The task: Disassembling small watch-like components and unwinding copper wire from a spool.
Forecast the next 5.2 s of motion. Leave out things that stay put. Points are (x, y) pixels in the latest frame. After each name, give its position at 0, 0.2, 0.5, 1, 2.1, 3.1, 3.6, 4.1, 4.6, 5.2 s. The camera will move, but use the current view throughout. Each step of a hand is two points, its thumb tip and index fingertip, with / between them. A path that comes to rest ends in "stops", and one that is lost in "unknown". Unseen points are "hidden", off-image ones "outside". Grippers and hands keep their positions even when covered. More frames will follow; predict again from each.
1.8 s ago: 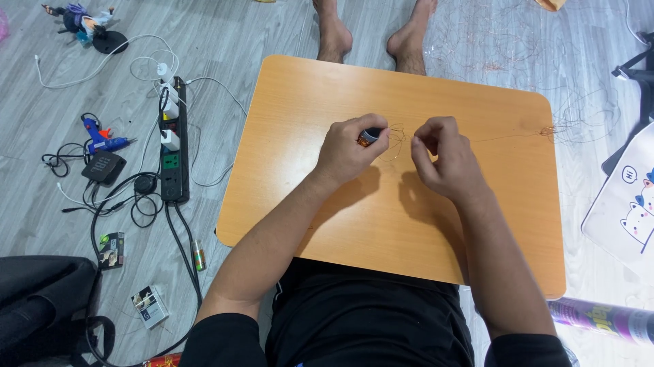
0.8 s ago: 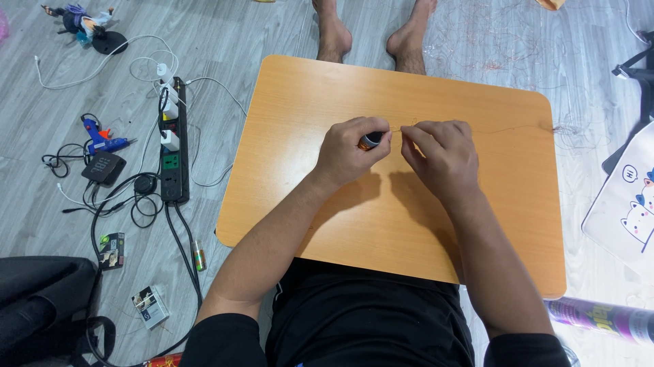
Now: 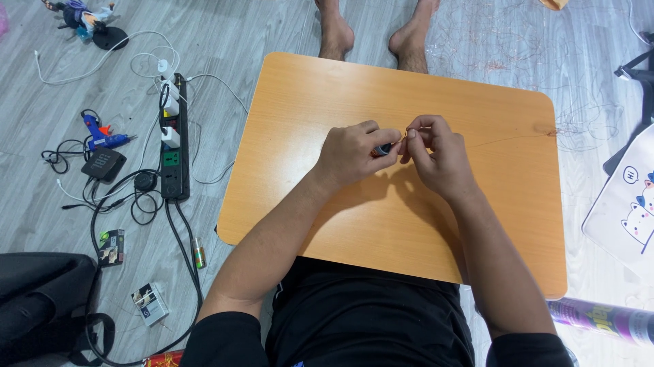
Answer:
gray spool wound with copper wire: (379, 151) (376, 146) (370, 138) (375, 145) (375, 147) (366, 134) (363, 130) (368, 134) (372, 150) (369, 145)
thin tangled copper wire strand: (405, 138) (404, 136) (402, 134) (400, 136) (416, 129) (398, 134) (393, 136) (393, 136) (395, 143) (401, 139)
left hand: (399, 145)/(395, 143) (399, 139)/(395, 139) (391, 131)/(391, 135) (399, 142)/(396, 143) (397, 145)/(392, 146) (387, 130)/(391, 130) (385, 123)/(385, 124) (387, 128)/(386, 127) (391, 146)/(388, 142) (390, 149)/(399, 148)
right hand: (413, 134)/(408, 131) (422, 127)/(417, 126) (419, 129)/(414, 127) (400, 137)/(414, 124) (426, 118)/(427, 119) (406, 134)/(406, 128) (404, 147)/(402, 129) (403, 148)/(407, 134) (405, 142)/(407, 130) (409, 136)/(409, 134)

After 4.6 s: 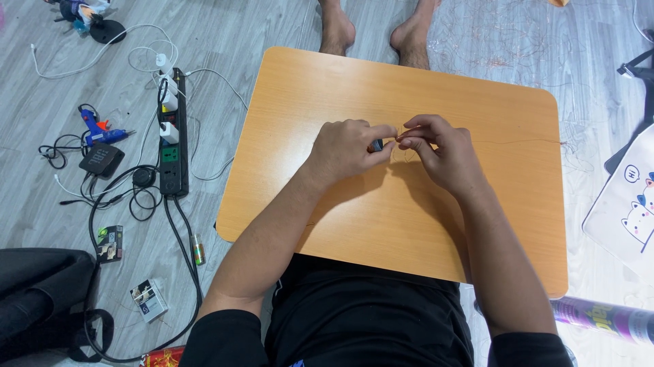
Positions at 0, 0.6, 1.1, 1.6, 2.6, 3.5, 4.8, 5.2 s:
gray spool wound with copper wire: (373, 147) (370, 142) (372, 144) (371, 135) (373, 132) (365, 151) (365, 138) (372, 141)
thin tangled copper wire strand: (396, 140) (402, 136) (403, 129) (402, 125) (407, 119) (406, 121) (407, 126) (410, 137)
left hand: (392, 143)/(389, 139) (391, 146)/(400, 145) (392, 142)/(397, 142) (389, 130)/(396, 130) (395, 126)/(396, 119) (391, 130)/(392, 131) (389, 136)/(390, 133) (391, 147)/(397, 145)
right hand: (407, 139)/(408, 127) (411, 133)/(411, 131) (404, 132)/(402, 132) (405, 127)/(409, 124) (409, 127)/(405, 127) (408, 129)/(419, 127) (422, 116)/(430, 120) (425, 118)/(421, 122)

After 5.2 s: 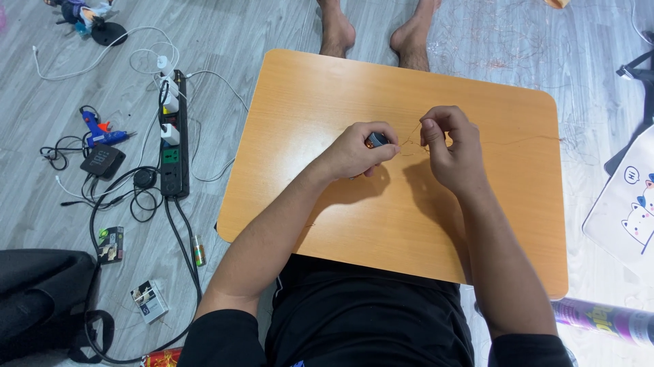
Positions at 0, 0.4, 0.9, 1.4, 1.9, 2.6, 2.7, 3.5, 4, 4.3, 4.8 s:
gray spool wound with copper wire: (373, 143) (373, 140) (370, 136) (369, 136) (375, 143) (368, 137) (369, 138) (358, 130) (345, 116) (348, 117) (361, 129)
thin tangled copper wire strand: (411, 139) (408, 139) (412, 128) (403, 130) (421, 129) (413, 131) (415, 131) (398, 130) (395, 125) (408, 114) (413, 118)
left hand: (392, 148)/(397, 147) (392, 145)/(399, 142) (390, 139)/(396, 136) (389, 138)/(393, 136) (395, 145)/(399, 143) (390, 134)/(395, 134) (390, 135)/(396, 135) (381, 125)/(382, 128) (364, 103)/(365, 110) (368, 105)/(368, 109) (383, 121)/(382, 123)
right hand: (426, 120)/(421, 123) (419, 120)/(423, 122) (439, 119)/(442, 113) (404, 134)/(404, 136) (436, 110)/(436, 109) (426, 114)/(432, 114) (426, 113)/(428, 113) (418, 138)/(404, 131) (415, 134)/(404, 131) (425, 126)/(421, 121) (433, 119)/(431, 101)

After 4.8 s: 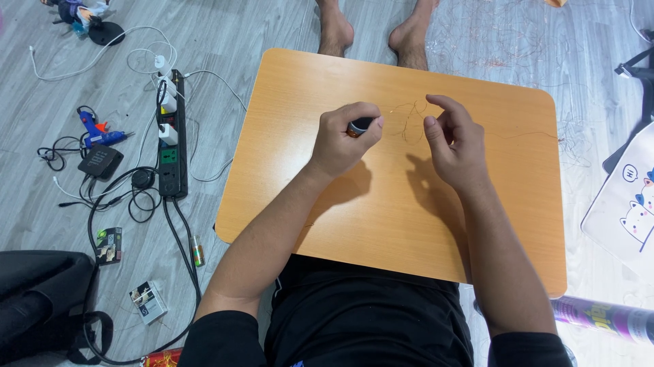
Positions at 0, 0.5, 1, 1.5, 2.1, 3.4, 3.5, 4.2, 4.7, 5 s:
gray spool wound with copper wire: (359, 127) (361, 130) (369, 137) (368, 134) (358, 142) (362, 138) (365, 140) (362, 146) stops
left hand: (381, 119)/(380, 122) (383, 124)/(384, 127) (391, 132)/(394, 132) (391, 131)/(394, 130) (384, 121)/(383, 123) (389, 131)/(386, 125) (392, 137)/(390, 130) (390, 141)/(396, 117) (390, 137)/(396, 118) (386, 115)/(393, 119)
right hand: (431, 117)/(429, 100) (429, 113)/(425, 108) (422, 118)/(422, 114) (420, 120)/(417, 117) (415, 126)/(415, 115) (409, 127)/(409, 128) (410, 127)/(407, 126) (406, 133)/(411, 131) (411, 127)/(409, 126) (414, 125)/(410, 125)

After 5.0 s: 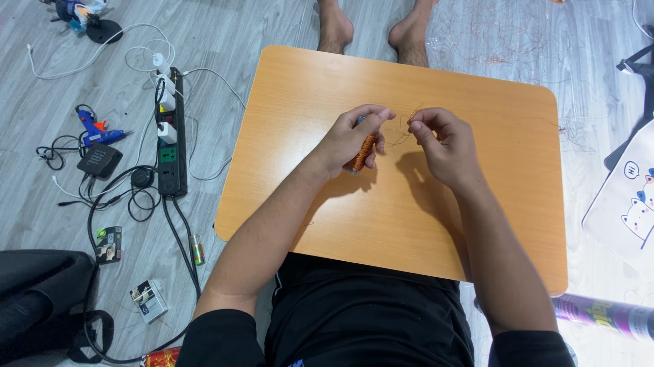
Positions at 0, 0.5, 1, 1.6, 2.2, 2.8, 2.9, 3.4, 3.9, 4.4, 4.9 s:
gray spool wound with copper wire: (362, 146) (369, 139) (370, 136) (367, 134) (365, 132) (369, 133) (370, 133) (370, 133) (372, 136) (364, 147) (362, 145)
left hand: (387, 112)/(393, 116) (395, 149)/(396, 139) (388, 141)/(396, 137) (387, 138)/(393, 133) (384, 139)/(390, 134) (386, 142)/(391, 138) (386, 142)/(390, 138) (385, 139)/(387, 134) (388, 142)/(389, 137) (393, 120)/(392, 131) (386, 110)/(389, 123)
right hand: (415, 122)/(411, 123) (399, 136)/(397, 124) (403, 133)/(397, 127) (402, 138)/(397, 133) (422, 124)/(413, 117) (433, 120)/(432, 109) (431, 120)/(433, 109) (435, 123)/(429, 107) (419, 136)/(423, 110) (411, 134)/(428, 106) (402, 147)/(445, 105)

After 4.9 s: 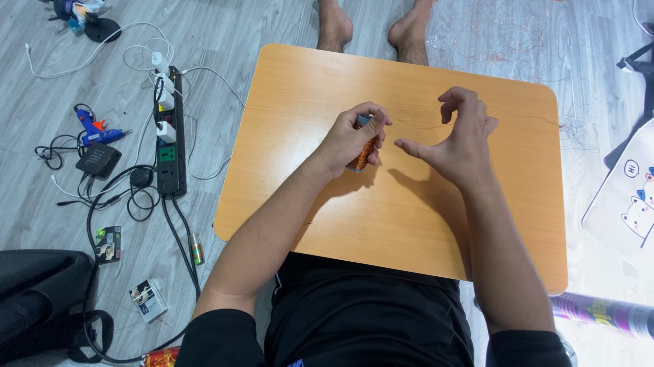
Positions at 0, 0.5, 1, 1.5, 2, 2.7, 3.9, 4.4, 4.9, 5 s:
gray spool wound with copper wire: (362, 144) (358, 134) (355, 126) (354, 121) (354, 120) (361, 125) stops
thin tangled copper wire strand: (411, 120) (403, 117) (400, 119) (399, 117) (399, 120) (397, 131) (388, 134) stops
left hand: (386, 109)/(389, 122) (384, 105)/(387, 110) (379, 107)/(379, 114) (380, 108)/(378, 119) (378, 111)/(376, 116) (383, 116)/(383, 122) stops
right hand: (401, 146)/(444, 104) (424, 130)/(418, 132) (410, 126)/(414, 128) (417, 121)/(415, 122) (424, 116)/(418, 116) (410, 124)/(410, 127) (389, 137)/(390, 137) (397, 132)/(396, 125) (395, 136)/(389, 134) (394, 135)/(388, 133)

